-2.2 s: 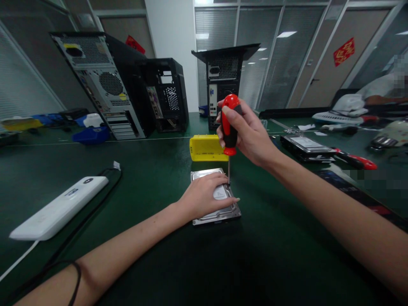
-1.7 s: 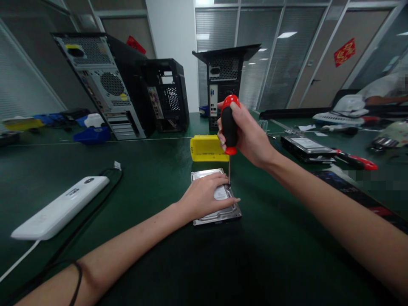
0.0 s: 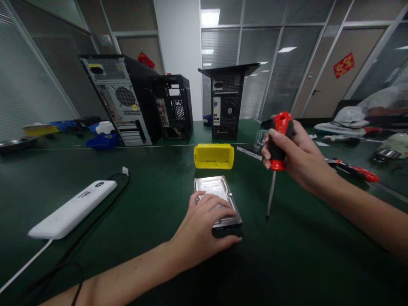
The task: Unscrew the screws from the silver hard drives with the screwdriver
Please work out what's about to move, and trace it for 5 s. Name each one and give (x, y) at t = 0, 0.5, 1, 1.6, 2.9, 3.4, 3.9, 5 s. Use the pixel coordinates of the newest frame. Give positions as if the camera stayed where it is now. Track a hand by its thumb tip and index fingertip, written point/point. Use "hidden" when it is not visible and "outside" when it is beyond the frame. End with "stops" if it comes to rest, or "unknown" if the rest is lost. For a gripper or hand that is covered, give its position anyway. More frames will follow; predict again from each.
red and black screwdriver: (278, 155) (262, 160) (260, 163) (261, 161) (268, 162) stops
left hand: (236, 241)/(238, 218) (245, 227)/(243, 221) (244, 227)/(242, 221) (244, 225)/(243, 220) (246, 224)/(244, 220) (245, 223)/(244, 221) (246, 223)/(245, 220) (243, 228)/(244, 216)
right hand: (271, 135)/(274, 128) (258, 145)/(264, 119) (256, 149)/(261, 123) (257, 146)/(263, 120) (266, 150)/(275, 119) (267, 152)/(285, 110) (265, 150)/(278, 116) (264, 146)/(274, 119)

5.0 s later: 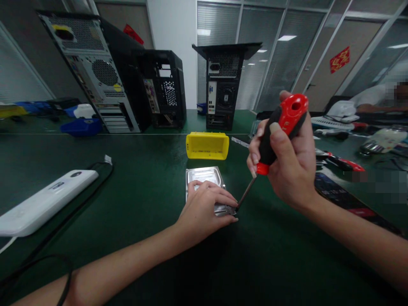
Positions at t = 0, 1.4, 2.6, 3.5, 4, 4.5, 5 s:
red and black screwdriver: (272, 150) (269, 150) (267, 151) (265, 150) (263, 151) (263, 152) (251, 155)
right hand: (271, 130)/(284, 97) (267, 133)/(281, 99) (265, 133)/(276, 97) (264, 135)/(280, 98) (261, 138)/(276, 100) (257, 142)/(271, 112) (256, 135)/(245, 114)

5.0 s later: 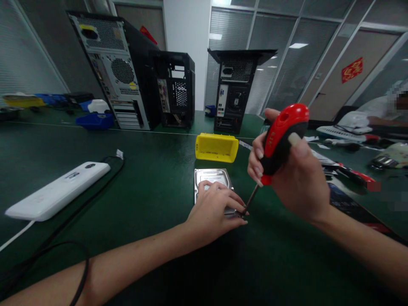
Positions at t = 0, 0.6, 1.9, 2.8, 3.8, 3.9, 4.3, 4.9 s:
red and black screwdriver: (274, 158) (286, 158) hidden (293, 225) (190, 192) (183, 189) (224, 208) (295, 184)
silver hard drive: (217, 191) (217, 192) (216, 191) (217, 189) (154, 166) (148, 165) (147, 162) (142, 166)
left hand: (247, 222)/(250, 217) (247, 223)/(250, 217) (247, 225)/(249, 218) (243, 221)/(248, 217) (163, 187)/(172, 181) (158, 186)/(166, 178) (168, 180)/(171, 166) (203, 150)/(197, 138)
right hand: (283, 139)/(270, 118) (289, 134)/(274, 120) (260, 134)/(276, 139) (254, 201)/(248, 199) (168, 172)/(170, 173) (161, 168)/(163, 169) (196, 191)/(194, 171) (278, 181)/(276, 170)

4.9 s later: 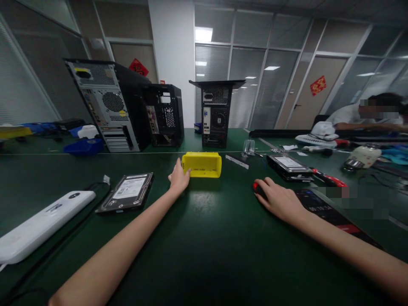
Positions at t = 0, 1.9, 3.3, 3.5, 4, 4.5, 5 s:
silver hard drive: (288, 164) (287, 150) (222, 245) (221, 242) (219, 238) stops
left hand: (189, 169)/(182, 158) (191, 175)/(180, 159) (212, 237)/(197, 198) (207, 226)/(195, 194) (194, 210)/(195, 194) (196, 212)/(200, 198) (196, 211)/(202, 201)
right hand: (258, 193)/(256, 182) (281, 152)/(296, 144) (243, 293)/(236, 223) (235, 286)/(231, 219) (240, 202)/(234, 192) (210, 176)/(210, 171) (210, 175)/(208, 175)

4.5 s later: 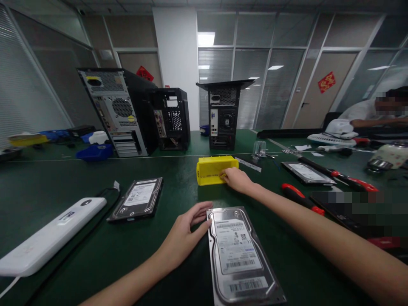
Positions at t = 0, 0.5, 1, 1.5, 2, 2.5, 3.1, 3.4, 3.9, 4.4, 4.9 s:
red and black screwdriver: (311, 206) (311, 206) (311, 206) (311, 206) (311, 206) (311, 206) (311, 206) (311, 206) (317, 208) (316, 207) (260, 156)
left hand: (213, 221)/(215, 205) (213, 220)/(218, 209) (211, 218)/(209, 199) (203, 215)/(198, 192) (201, 218)/(207, 217) (203, 208)/(211, 207) (201, 212)/(210, 207) (204, 214)/(212, 210) (206, 209)/(213, 208) stops
right hand: (222, 180)/(222, 175) (222, 179)/(219, 178) (217, 190)/(211, 188) (211, 204)/(205, 204) (213, 200)/(209, 202) (214, 199)/(209, 202) (214, 200)/(210, 202) (214, 200)/(209, 201) (284, 193)/(284, 181) (293, 196)/(303, 198) (259, 150)/(252, 152)

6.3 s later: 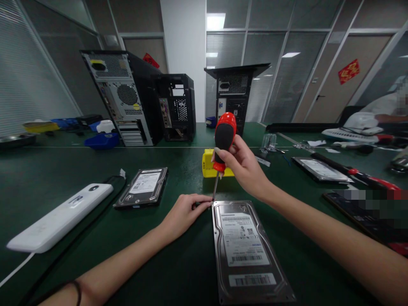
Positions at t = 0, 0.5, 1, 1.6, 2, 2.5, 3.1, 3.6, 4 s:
red and black screwdriver: (222, 153) (224, 151) (219, 149) (221, 151) (226, 150) (224, 152) (229, 148) (226, 151) (226, 152)
right hand: (218, 152)/(219, 144) (205, 153)/(217, 133) (208, 147)/(211, 136) (205, 146)/(216, 133) (206, 147)/(216, 133) (205, 147)/(217, 134) stops

